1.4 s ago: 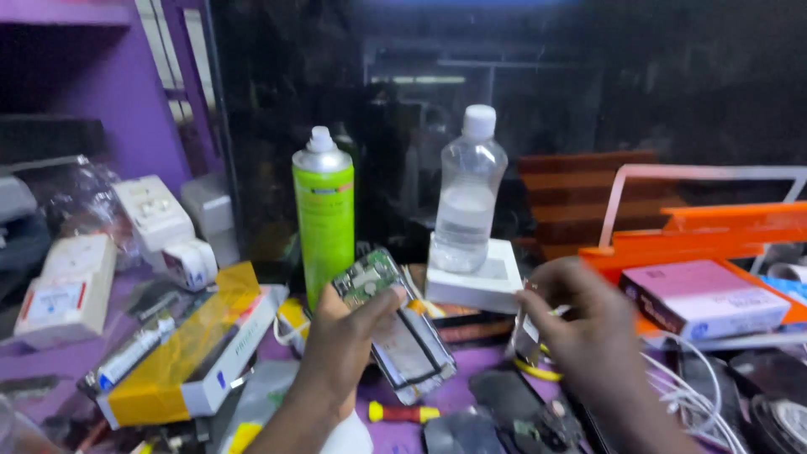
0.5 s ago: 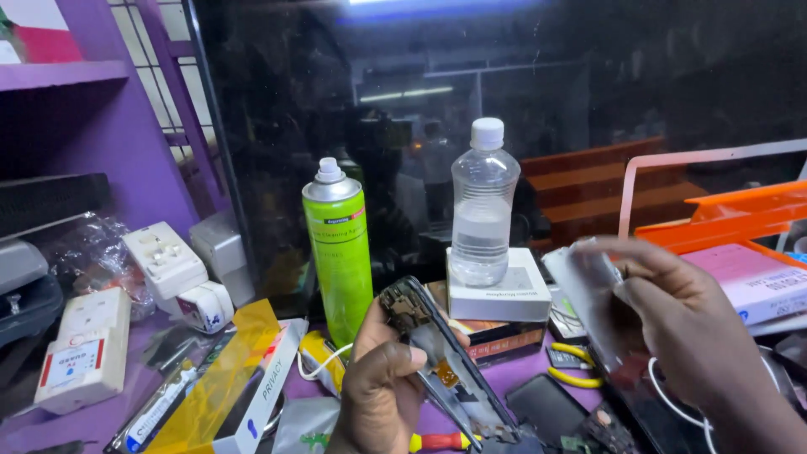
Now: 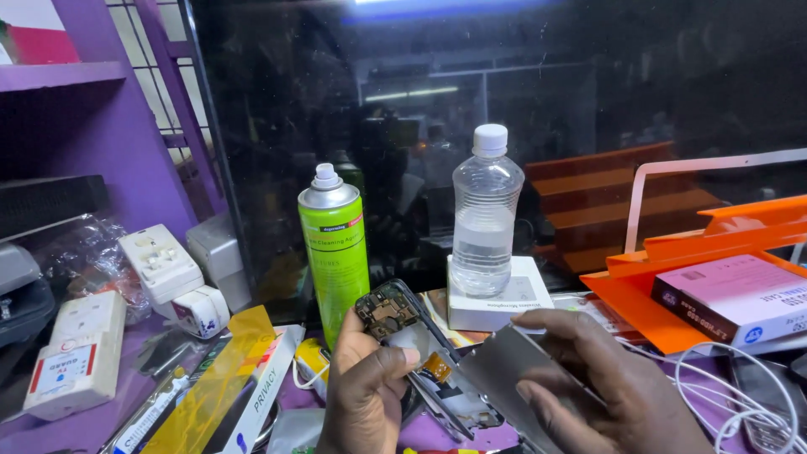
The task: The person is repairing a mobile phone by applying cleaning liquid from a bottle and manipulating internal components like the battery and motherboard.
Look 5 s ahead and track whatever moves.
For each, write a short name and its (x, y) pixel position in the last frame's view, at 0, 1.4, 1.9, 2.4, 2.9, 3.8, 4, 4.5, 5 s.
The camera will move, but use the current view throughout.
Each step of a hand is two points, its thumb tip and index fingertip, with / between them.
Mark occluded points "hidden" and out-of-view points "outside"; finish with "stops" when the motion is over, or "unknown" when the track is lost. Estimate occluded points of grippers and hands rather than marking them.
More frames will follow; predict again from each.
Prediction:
thin metal pry card with white label: (517, 378) hidden hidden (468, 394) (529, 356) (499, 358) (490, 368) (470, 380) (471, 385)
left hand: (409, 354)/(404, 290) (403, 355)/(389, 282) (404, 357)/(380, 275) (413, 326)/(395, 296) (394, 313)/(375, 285) (408, 332)/(392, 281) (418, 344)/(402, 284) (425, 358)/(410, 294) (431, 344)/(420, 294)
right hand: (529, 388)/(518, 324) (469, 408)/(456, 369) (471, 412)/(448, 378) (491, 417)/(451, 386) (561, 355)/(542, 348) (517, 395)/(526, 295) (508, 386)/(514, 340) (489, 407)/(495, 400) (476, 422)/(501, 414)

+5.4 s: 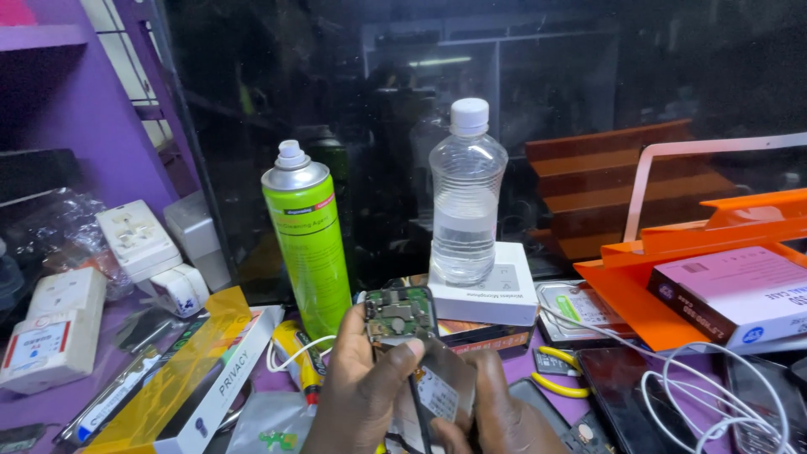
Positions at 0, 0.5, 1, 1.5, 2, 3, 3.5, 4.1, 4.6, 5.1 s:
opened smartphone with exposed motherboard: (410, 359) (424, 370) (418, 366) (416, 364) (429, 371) (412, 369) (408, 352) (416, 312) (409, 321) (413, 346)
thin metal pry card with white label: (444, 388) (446, 378) (439, 384) (437, 404) (438, 398) (520, 346) (473, 385) (544, 192) (572, 173) (612, 147)
clear plastic bottle with white cap: (465, 197) (465, 197) (465, 197) (465, 197) (465, 197) (465, 197) (465, 197) (465, 197) (483, 208) (476, 282)
left hand: (412, 338)/(399, 295) (438, 359)/(425, 312) (409, 346)/(417, 309) (405, 350)/(411, 293) (430, 366)/(418, 298) (384, 337)/(403, 296) (372, 310)/(395, 288) (444, 343)/(426, 310) (399, 316)/(418, 302) (398, 324)/(428, 322)
right hand: (437, 421)/(455, 363) (440, 407)/(444, 349) (445, 420)/(459, 428) (441, 438)/(431, 432) (440, 423)/(416, 428) (512, 362)/(491, 369) (443, 411)/(426, 339) (491, 227)/(506, 152) (514, 269)/(496, 158) (493, 252)/(487, 260)

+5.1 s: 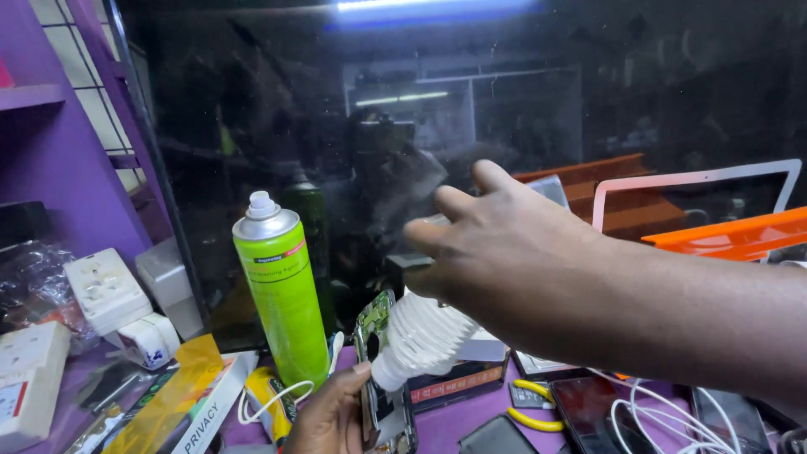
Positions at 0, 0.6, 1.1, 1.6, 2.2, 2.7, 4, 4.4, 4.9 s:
opened smartphone with exposed motherboard: (385, 385) (386, 404) (388, 420) (399, 427) (394, 423) (395, 423) (391, 447) (391, 453) outside
thin metal pry card with white label: (547, 194) (524, 203) (521, 222) (517, 228) (510, 222) (566, 229) outside outside outside
clear plastic bottle with white cap: (435, 322) (412, 338) (409, 356) (419, 368) (402, 357) (412, 295) (427, 363) (425, 371) (424, 379)
left hand: (369, 363)/(399, 360) (371, 327)/(397, 311) (378, 336)/(404, 327) (385, 358)/(408, 352) (365, 357)/(395, 353) (370, 360)/(398, 383) (357, 400)/(407, 386) (356, 397)/(410, 389) (350, 395)/(408, 391)
right hand: (449, 293)/(445, 300) (427, 303)/(442, 310) (427, 329)/(445, 335) (428, 342)/(449, 341) (431, 308)/(420, 302) (465, 237)/(537, 214) (399, 389)/(410, 375) (398, 401)/(425, 396) (390, 408)/(414, 411)

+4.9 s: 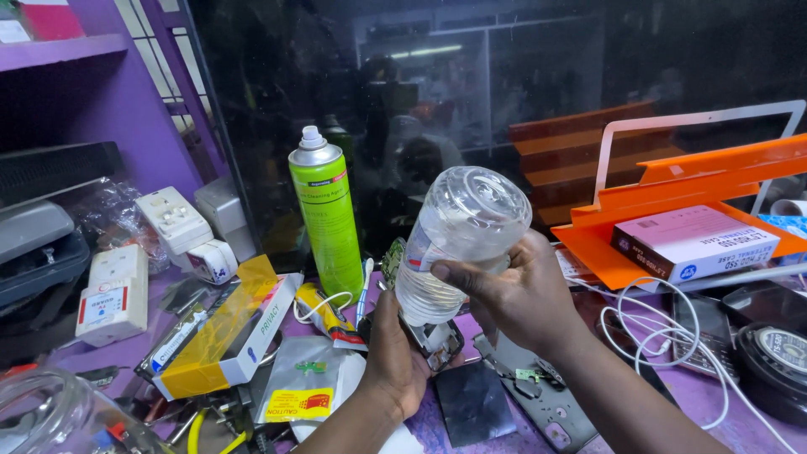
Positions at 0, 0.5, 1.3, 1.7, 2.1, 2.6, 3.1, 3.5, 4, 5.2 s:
opened smartphone with exposed motherboard: (429, 330) (428, 330) (428, 330) (429, 329) (431, 333) (436, 334) (438, 333) (441, 334) (442, 333) (435, 315)
thin metal pry card with white label: (485, 325) (483, 324) (480, 322) (475, 326) (469, 328) (472, 326) (474, 327) hidden hidden (596, 322)
clear plastic bottle with white cap: (459, 246) (458, 247) (460, 246) (461, 242) (458, 247) (461, 245) (458, 248) (459, 249) (458, 248) (496, 237)
left hand: (392, 286)/(436, 288) (387, 289)/(434, 285) (400, 291)/(444, 289) (399, 295)/(445, 296) (396, 296)/(445, 291) (395, 298)/(443, 290) (399, 293)/(448, 297) (399, 289)/(448, 291) (400, 287)/(449, 292) (414, 271)/(455, 287)
right hand: (434, 267)/(449, 277) (431, 271)/(461, 292) (434, 276)/(439, 251) (433, 278)/(443, 260) (427, 278)/(439, 257) (429, 275)/(444, 252) (432, 281)/(441, 256) (431, 279)/(439, 256) (433, 276)/(436, 254) (506, 269)/(487, 270)

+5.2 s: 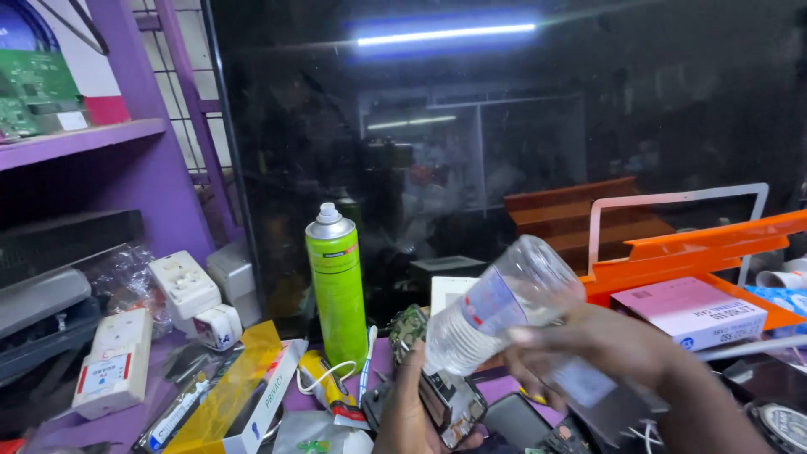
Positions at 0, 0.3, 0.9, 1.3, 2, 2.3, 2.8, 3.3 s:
opened smartphone with exposed motherboard: (439, 385) (422, 354) (435, 367) (434, 366) (438, 357) (438, 357) (438, 356) (431, 353)
thin metal pry card with white label: (598, 396) hidden hidden hidden (483, 400) (462, 384) (455, 376) (448, 379)
clear plastic bottle with white cap: (498, 309) (523, 401) (528, 231) (494, 249) stops
left hand: (419, 339)/(458, 355) (423, 344)/(427, 343) (420, 340)/(443, 330) (418, 343)/(446, 334) (429, 347)/(439, 330) (429, 350)/(442, 328) (427, 351)/(444, 336) (422, 346)/(442, 328)
right hand: (509, 342)/(491, 340) (618, 323)/(596, 356) (505, 280)/(532, 219) (491, 281)/(510, 241) (477, 371)/(472, 348) (477, 404)/(462, 340) (469, 403)/(459, 343) (464, 407)/(453, 349)

